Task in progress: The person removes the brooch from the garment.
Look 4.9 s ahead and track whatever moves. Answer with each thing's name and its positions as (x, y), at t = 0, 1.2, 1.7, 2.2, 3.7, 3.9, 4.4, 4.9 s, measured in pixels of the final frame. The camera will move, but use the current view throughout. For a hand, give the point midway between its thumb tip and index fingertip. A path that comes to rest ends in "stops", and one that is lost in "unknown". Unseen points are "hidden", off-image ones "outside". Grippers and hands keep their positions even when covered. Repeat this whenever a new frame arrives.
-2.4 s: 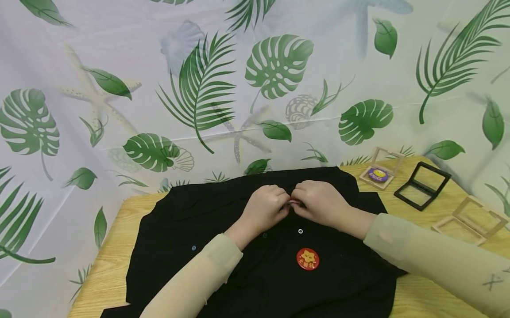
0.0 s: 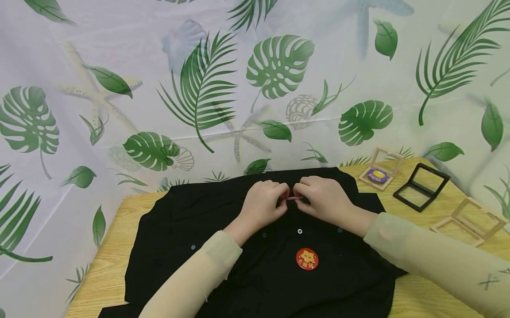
white round brooch with red flower: (293, 198) (302, 199) (306, 200) (310, 203) (361, 194) (370, 193) (387, 188) (403, 190)
left hand: (290, 195) (291, 201) (289, 207) (286, 211) stops
right hand: (303, 195) (307, 194) (312, 193) (315, 195) (359, 189) (367, 188) (384, 184) (397, 187)

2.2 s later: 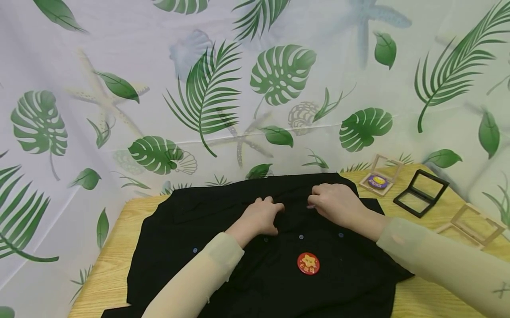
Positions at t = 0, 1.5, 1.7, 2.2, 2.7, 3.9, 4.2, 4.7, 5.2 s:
white round brooch with red flower: (312, 207) (361, 199) (370, 198) (387, 193) (402, 195) (414, 195) (413, 197) (416, 195) (411, 193)
right hand: (316, 200) (360, 194) (367, 193) (384, 189) (397, 192) (408, 195) (406, 195) (408, 191) (404, 193)

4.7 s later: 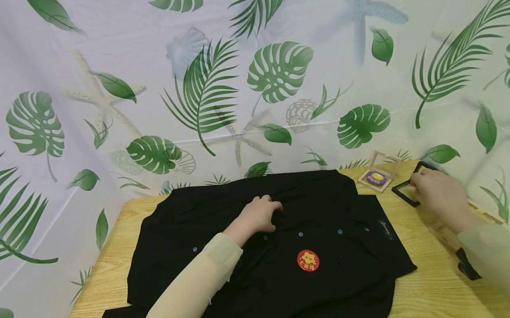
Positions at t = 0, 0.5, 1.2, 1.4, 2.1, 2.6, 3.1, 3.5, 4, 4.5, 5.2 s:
right hand: (407, 187) (403, 189) (404, 189) (406, 189) (405, 192) (407, 191) (404, 189) (389, 188) (371, 193) (358, 199) (339, 217)

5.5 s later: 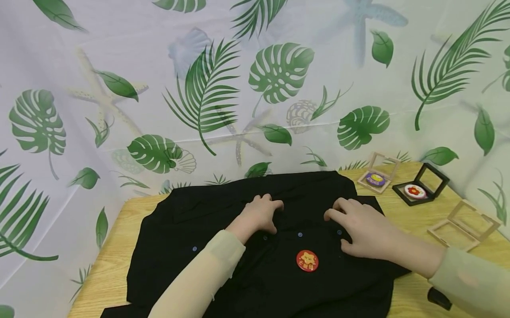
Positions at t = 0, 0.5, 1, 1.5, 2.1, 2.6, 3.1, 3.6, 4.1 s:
right hand: (334, 224) (325, 239) (318, 247) (313, 254) (314, 259) (310, 255) (309, 255) (311, 258) (315, 256)

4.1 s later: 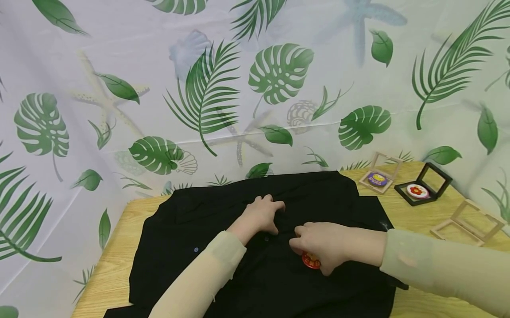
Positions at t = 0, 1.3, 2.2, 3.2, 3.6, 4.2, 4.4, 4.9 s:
red round brooch with yellow star: (312, 259) (312, 258) (312, 253) (314, 252) (314, 253) (311, 250) (311, 248) (309, 245)
left hand: (287, 215) (286, 215) (284, 224) (307, 250) (312, 251) (307, 243) stops
right hand: (316, 256) (317, 255) (314, 250) (313, 247) (315, 249) (314, 243) (315, 243) (317, 239)

